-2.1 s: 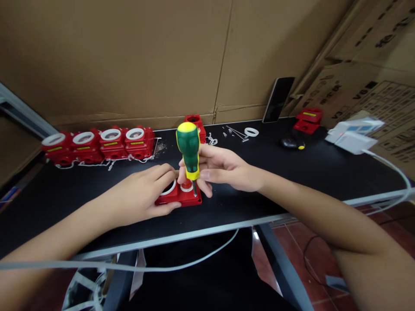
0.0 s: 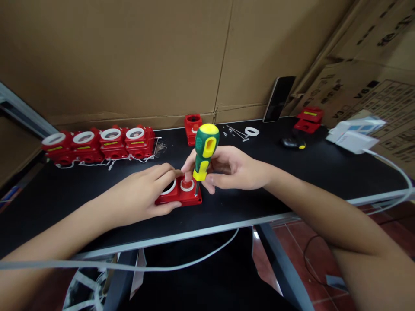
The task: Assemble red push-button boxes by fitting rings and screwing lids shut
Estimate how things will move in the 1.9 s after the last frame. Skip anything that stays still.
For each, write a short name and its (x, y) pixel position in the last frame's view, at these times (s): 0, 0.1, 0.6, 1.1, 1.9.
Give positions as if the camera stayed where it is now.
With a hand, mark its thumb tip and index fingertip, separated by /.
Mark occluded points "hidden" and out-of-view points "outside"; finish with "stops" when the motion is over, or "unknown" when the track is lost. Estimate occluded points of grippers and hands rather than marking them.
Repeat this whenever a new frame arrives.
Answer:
right hand: (200, 189)/(185, 178) (200, 187)/(188, 179) (198, 195)/(188, 178) (206, 191)/(187, 174) (200, 207)/(191, 180)

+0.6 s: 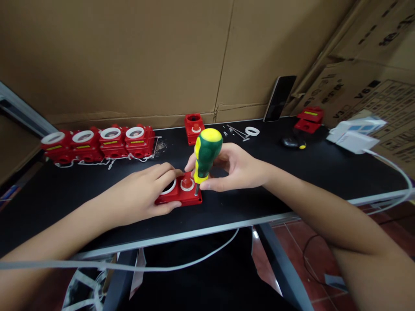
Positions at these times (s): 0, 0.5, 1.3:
right hand: (198, 195)/(188, 178) (206, 191)/(187, 173) (200, 207)/(191, 179)

